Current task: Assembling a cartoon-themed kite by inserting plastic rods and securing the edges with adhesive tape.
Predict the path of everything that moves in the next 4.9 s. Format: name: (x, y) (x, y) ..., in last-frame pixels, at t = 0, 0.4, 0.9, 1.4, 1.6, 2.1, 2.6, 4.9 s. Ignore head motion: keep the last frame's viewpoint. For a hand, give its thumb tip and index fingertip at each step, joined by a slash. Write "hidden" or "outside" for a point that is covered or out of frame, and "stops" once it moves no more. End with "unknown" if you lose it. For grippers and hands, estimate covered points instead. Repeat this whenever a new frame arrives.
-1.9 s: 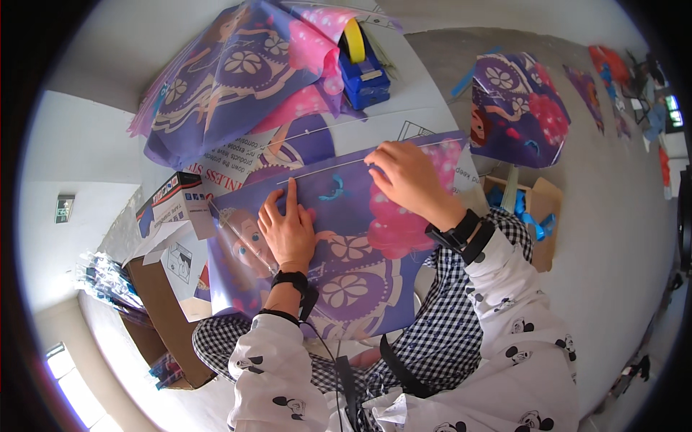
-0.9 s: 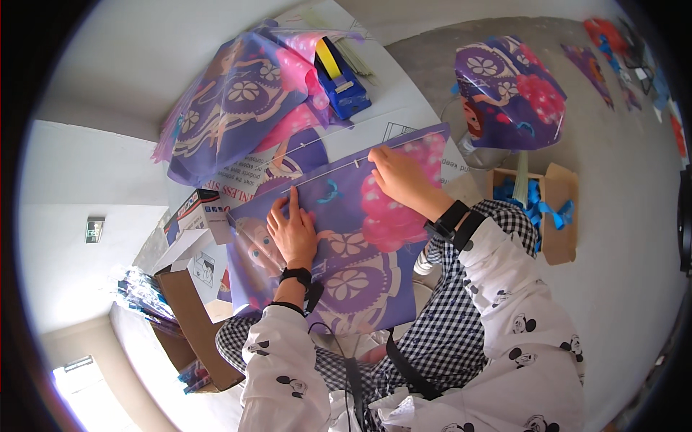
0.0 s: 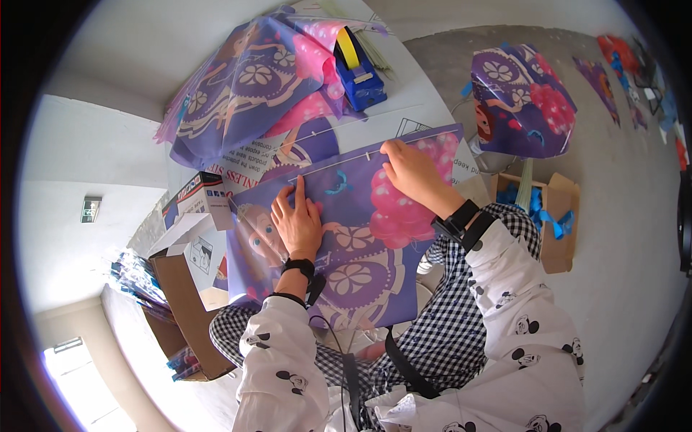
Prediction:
long strip of clear tape: hidden hidden hidden hidden hidden (374, 93) (399, 158) (371, 152)
right hand: (386, 163)/(387, 148) (390, 164)/(392, 152) (389, 165)/(392, 154) (376, 69)/(385, 69) (363, 71)/(370, 76) (378, 96)/(384, 106) (438, 229)/(440, 237) (456, 128)/(464, 120)

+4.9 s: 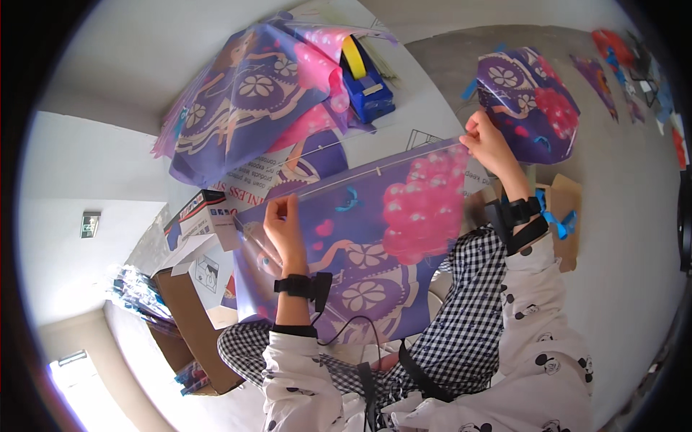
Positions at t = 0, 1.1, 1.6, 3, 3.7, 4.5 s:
purple princess kite sheet: (351, 245) (351, 245) (351, 245) (351, 245) (351, 245) (329, 261)
thin white plastic rod: (385, 167) (385, 167) (385, 167) (374, 170) (383, 167) (363, 186)
left hand: (292, 196)/(292, 203) (292, 195)/(289, 204) (292, 195)/(289, 205) (365, 174)/(366, 170) (293, 201)/(292, 197) (370, 223)/(352, 194)
right hand: (462, 137)/(470, 129) (451, 141)/(461, 134) (452, 143)/(460, 135) (384, 164)/(383, 162) (453, 146)/(454, 146) (394, 113)/(398, 100)

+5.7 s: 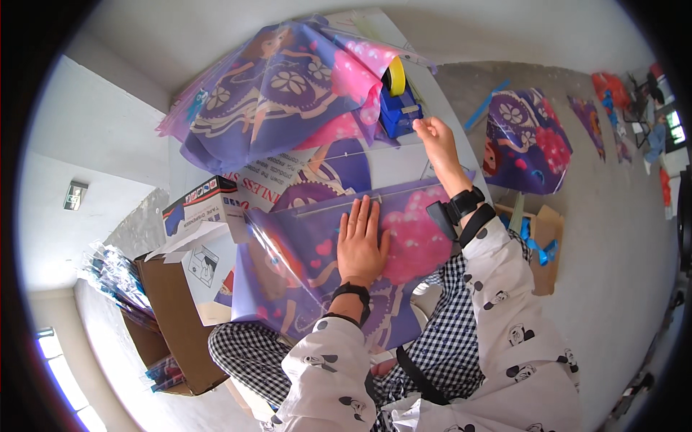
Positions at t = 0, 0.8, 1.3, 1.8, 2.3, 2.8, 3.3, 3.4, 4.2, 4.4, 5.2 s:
purple princess kite sheet: hidden hidden hidden (332, 262) (331, 261) (333, 259) (327, 262) (333, 258) (349, 260) stops
right hand: (412, 122)/(414, 129) (452, 178)/(460, 178) (454, 178)/(463, 178) (448, 181)/(461, 178) (446, 184)/(465, 169) (474, 161)/(484, 161) (451, 165)/(445, 169) (478, 154)/(486, 150) (411, 87)/(415, 92) (419, 90)/(427, 91) (420, 111)/(421, 115)

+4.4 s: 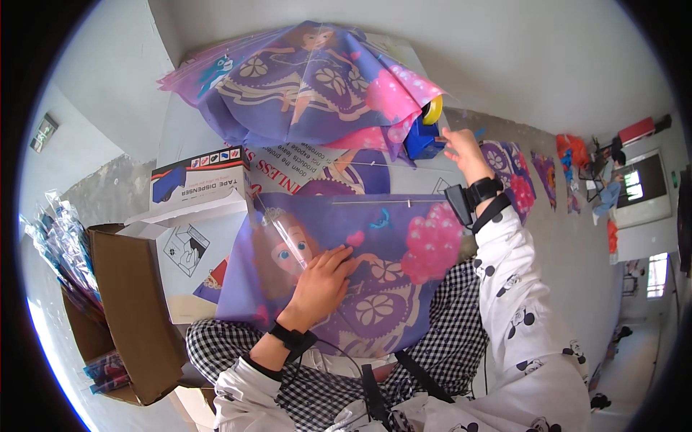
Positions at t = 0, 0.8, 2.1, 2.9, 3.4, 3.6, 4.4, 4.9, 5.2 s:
right hand: (438, 126)/(441, 129) (432, 144)/(430, 147) (425, 198)/(437, 197) (425, 193)/(430, 196) (423, 203)/(434, 211) (424, 198)/(436, 207) (439, 122)/(439, 125) (443, 140)/(442, 143) (440, 144)/(440, 145)

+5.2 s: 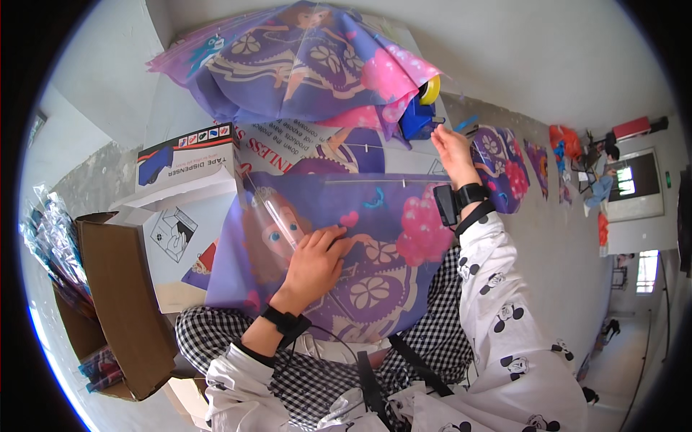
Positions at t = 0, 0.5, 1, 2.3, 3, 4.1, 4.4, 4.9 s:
purple princess kite sheet: (349, 248) (350, 248) (344, 249) (342, 254) (343, 255) (363, 244) (359, 241) (368, 240)
left hand: (338, 260)/(348, 240) (339, 258)/(350, 240) (339, 257)/(348, 240) (343, 255)/(350, 239) (342, 254)/(351, 237) (283, 282)/(277, 261) (282, 274)/(275, 256) (293, 274)/(273, 247)
right hand: (438, 125)/(437, 126) (411, 147)/(412, 149) (382, 178)/(395, 174) (379, 165)/(383, 168) (377, 182)/(394, 186) (378, 179)/(387, 155) (375, 171)/(390, 147) (383, 244)/(396, 206)

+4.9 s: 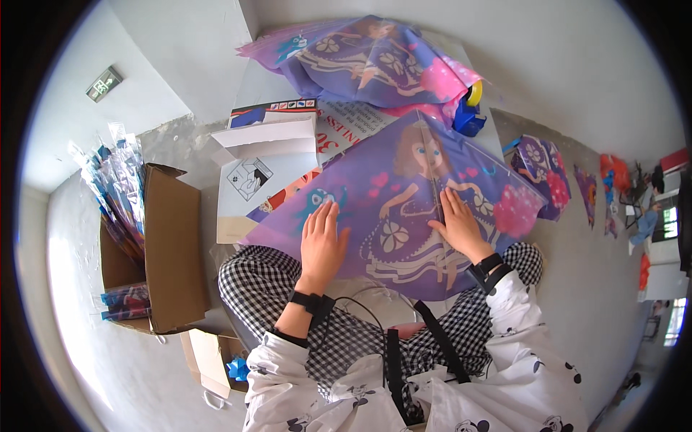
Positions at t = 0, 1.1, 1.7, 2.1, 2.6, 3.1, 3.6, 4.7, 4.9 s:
purple princess kite sheet: (416, 205) (402, 193) (386, 191) (343, 196) stops
thin white plastic rod: hidden hidden (335, 168) (338, 179) (306, 181) (314, 176) (309, 176) (309, 177) (318, 177)
left hand: (346, 230)/(334, 202) (375, 212)/(356, 180) (376, 216)/(369, 190) (300, 220)/(304, 214) (286, 207)/(282, 197) (290, 199)/(288, 188) (296, 192)/(289, 186) (285, 191)/(280, 182) (240, 171)/(217, 161)
right hand: (430, 223)/(444, 192) (407, 131)/(407, 125) (318, 203)/(312, 199) (306, 190)/(302, 189) (294, 188)/(284, 184) (319, 185)/(306, 174) (310, 186)/(305, 180) (327, 178)/(320, 170) (329, 180)/(323, 172)

